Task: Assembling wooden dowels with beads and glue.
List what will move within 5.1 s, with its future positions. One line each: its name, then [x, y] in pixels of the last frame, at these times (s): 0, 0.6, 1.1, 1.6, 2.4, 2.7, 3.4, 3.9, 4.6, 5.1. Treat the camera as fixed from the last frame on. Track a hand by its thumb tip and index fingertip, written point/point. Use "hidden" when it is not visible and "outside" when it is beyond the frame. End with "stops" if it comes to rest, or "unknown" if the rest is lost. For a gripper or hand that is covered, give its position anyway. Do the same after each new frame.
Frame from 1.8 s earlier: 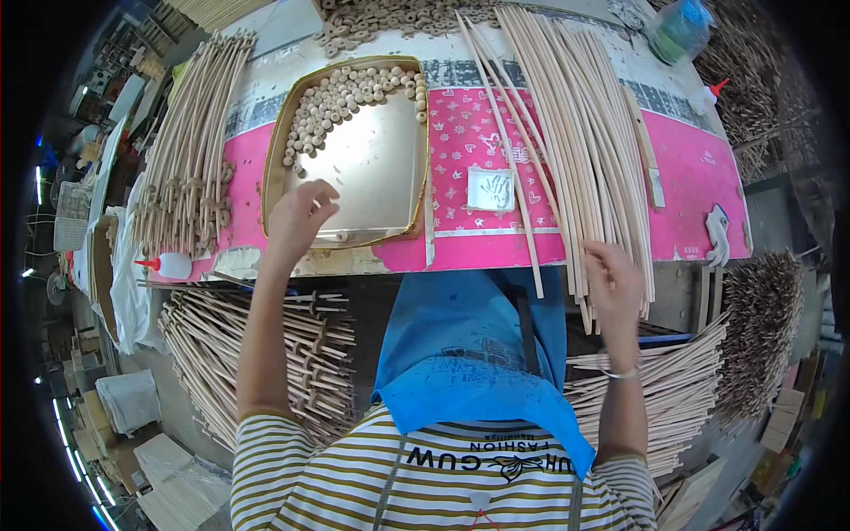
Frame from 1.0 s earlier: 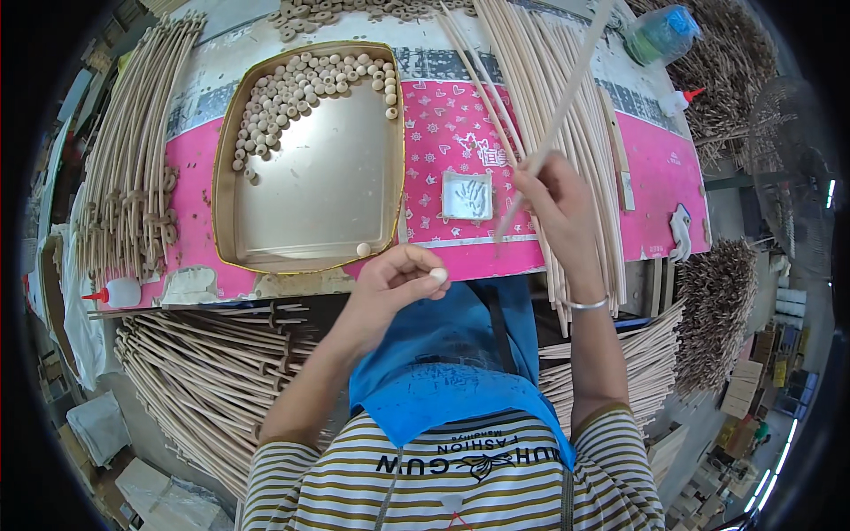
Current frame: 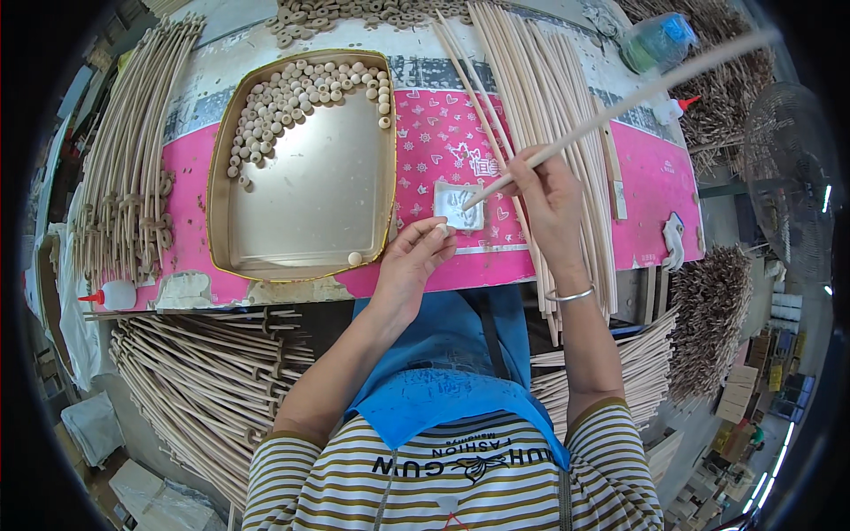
long wooden dowel: [618, 109] [647, 195] [662, 259] [595, 300] [650, 329] hidden hidden hidden hidden hidden
round wooden bead: [442, 230] [450, 233] [455, 231] [443, 186] hidden hidden hidden hidden hidden hidden
long wooden dowel: hidden hidden hidden hidden hidden hidden hidden [659, 142] [538, 74] [648, 152]
left hand: [437, 229]/[445, 221] [440, 234]/[451, 225] [455, 231]/[460, 222] [455, 184]/[457, 162] [586, 211]/[575, 165] [517, 269]/[524, 248] [324, 157]/[331, 145] [335, 98]/[329, 89] [432, 233]/[434, 220] [444, 234]/[453, 225]
right hand: [518, 161]/[514, 162] [543, 206]/[535, 206] [553, 236]/[546, 236] [550, 298]/[551, 279] [594, 380]/[592, 372] [605, 403]/[607, 402] [595, 250]/[595, 247] [533, 171]/[533, 175] [464, 162]/[474, 166] [540, 178]/[526, 189]

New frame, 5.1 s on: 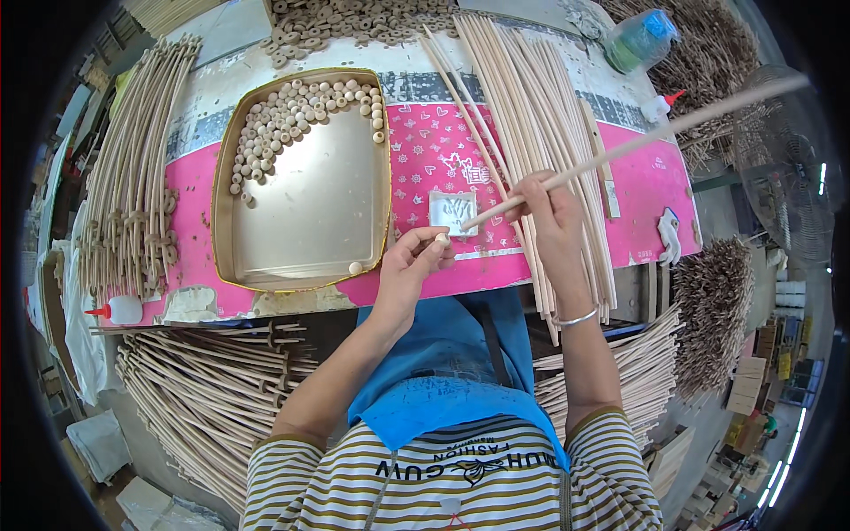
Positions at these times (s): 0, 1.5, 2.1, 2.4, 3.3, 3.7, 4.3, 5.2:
long wooden dowel: [631, 146] [581, 80] [621, 195] [619, 206] [633, 277] [588, 300] [651, 313] hidden
round wooden bead: [442, 239] [442, 236] [451, 239] [455, 246] [438, 218] [417, 140] hidden hidden
left hand: [440, 241]/[448, 232] [441, 234]/[446, 229] [442, 239]/[455, 231] [446, 248]/[459, 237] [451, 216]/[453, 198] [427, 131]/[436, 125] [590, 191]/[586, 154] [331, 170]/[337, 157]
right hand: [528, 181]/[516, 192] [479, 160]/[479, 165] [543, 200]/[522, 212] [542, 211]/[521, 222] [517, 243]/[493, 248] [607, 341]/[623, 326] [599, 382]/[597, 378] [550, 237]/[559, 235]

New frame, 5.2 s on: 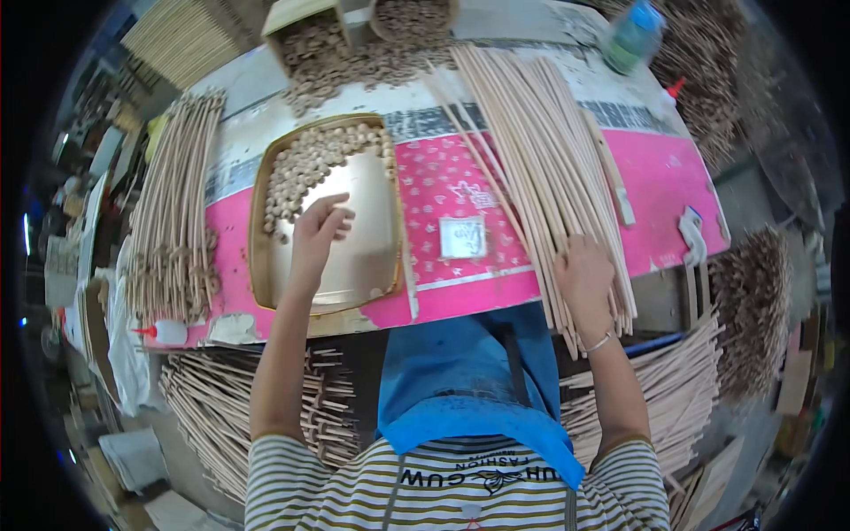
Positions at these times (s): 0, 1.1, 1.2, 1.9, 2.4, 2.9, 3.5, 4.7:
long wooden dowel: hidden [514, 92] [505, 95] [607, 158] [608, 181] [622, 202] [570, 310] hidden
round wooden bead: hidden [440, 273] [454, 283] [453, 263] [453, 269] [448, 269] [400, 216] hidden
left hand: [345, 210]/[351, 197] [434, 273]/[438, 263] [452, 286]/[457, 276] [454, 268]/[456, 256] [455, 275]/[457, 259] [449, 271]/[452, 257] [416, 214]/[421, 195] [423, 241]/[431, 221]
right hand: [562, 251]/[571, 248] [455, 190]/[462, 188] [452, 189]/[462, 188] [538, 192]/[527, 204] [537, 210]/[526, 222] [535, 229]/[522, 235] [597, 323]/[612, 301] [666, 327]/[672, 318]

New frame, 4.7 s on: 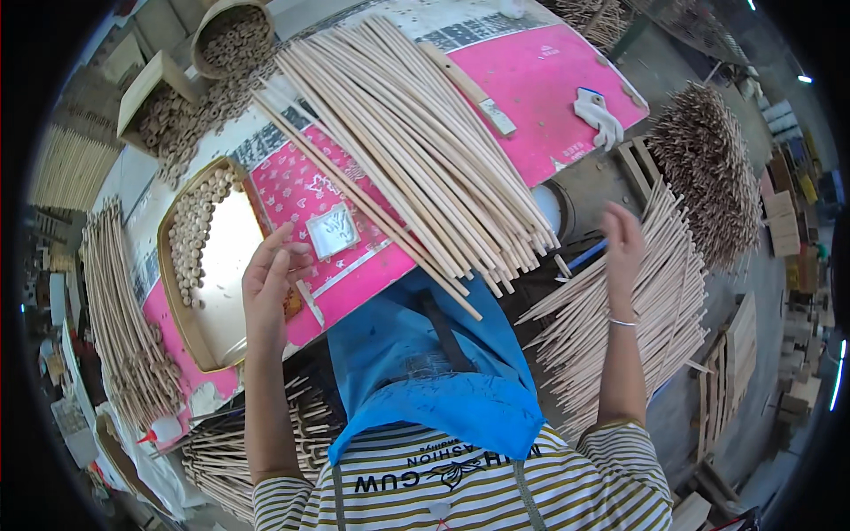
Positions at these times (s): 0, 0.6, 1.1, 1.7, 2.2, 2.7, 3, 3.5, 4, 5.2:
long wooden dowel: hidden hidden hidden [290, 97] [319, 93] [421, 71] [427, 74] [472, 141] [449, 229] [661, 287]
round wooden bead: hidden hidden hidden [346, 261] [342, 255] [339, 250] [339, 255] [330, 251] [272, 247] hidden
left hand: [287, 250]/[293, 226] [212, 243]/[207, 232] [207, 230]/[203, 226] [349, 264]/[348, 257] [346, 262]/[344, 249] [339, 254]/[340, 240] [343, 260]/[342, 244] [335, 256]/[330, 238] [287, 242]/[282, 218] [412, 205]/[409, 182]
right hand: [608, 224]/[612, 212] [475, 186]/[479, 183] [456, 173]/[451, 170] [295, 192]/[309, 187] [314, 179]/[324, 180] [355, 164]/[356, 176] [357, 176]/[357, 188] [390, 190]/[382, 198] [486, 253]/[493, 211] [643, 357]/[648, 355]

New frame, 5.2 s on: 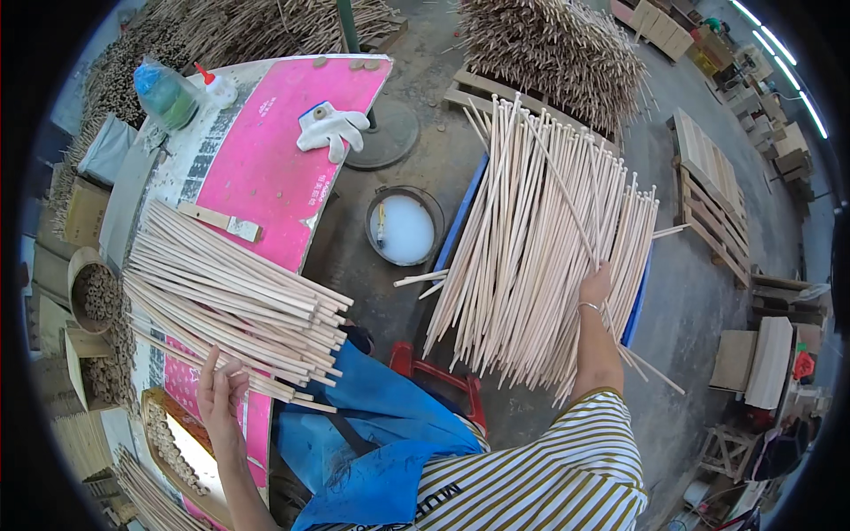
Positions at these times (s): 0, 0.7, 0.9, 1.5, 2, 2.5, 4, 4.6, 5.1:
long wooden dowel: hidden hidden hidden hidden [121, 303] [139, 340] [146, 315] [133, 282] [135, 296]
round wooden bead: hidden hidden hidden hidden hidden [234, 444] [233, 422] [237, 414] [237, 415]
left hand: [221, 371]/[218, 348] [263, 413]/[261, 389] [299, 432]/[297, 409] [196, 457]/[188, 445] [170, 423]/[165, 421] [235, 447]/[226, 437] [234, 425]/[229, 417] [239, 417]/[237, 410] [237, 418]/[236, 409]
right hand: [597, 271]/[601, 264] [498, 234]/[501, 216] [312, 282]/[303, 267] [266, 267]/[264, 262] [182, 378]/[186, 373] [194, 403]/[194, 395] [188, 392]/[195, 392] [193, 366]/[197, 363] [195, 370]/[201, 368]

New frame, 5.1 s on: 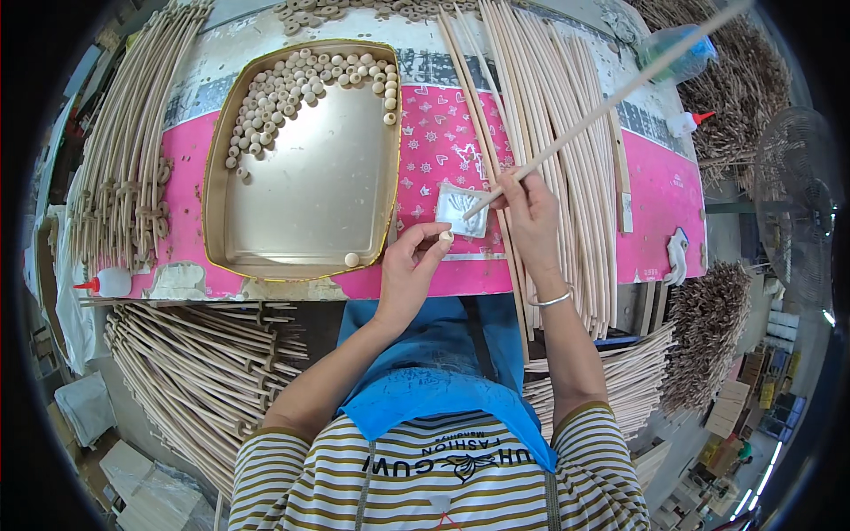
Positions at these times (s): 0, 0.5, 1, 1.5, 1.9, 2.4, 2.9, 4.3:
long wooden dowel: [604, 108] [589, 157] [595, 154] [627, 182] [621, 258] [547, 315] [642, 389] hidden
round wooden bead: [446, 236] [457, 236] [456, 240] [449, 247] [423, 215] [350, 125] hidden hidden
left hand: [447, 241]/[448, 229] [458, 242]/[459, 224] [457, 247]/[458, 229] [452, 250]/[453, 236] [438, 213]/[445, 194] [350, 115]/[373, 101] [565, 251]/[570, 228] [358, 87]/[354, 82]
right hand: [505, 178]/[499, 180] [537, 183]/[518, 191] [531, 190]/[513, 198] [532, 212]/[517, 215] [511, 233]/[498, 228] [574, 357]/[582, 347] [603, 414]/[605, 413] [502, 174]/[502, 174]

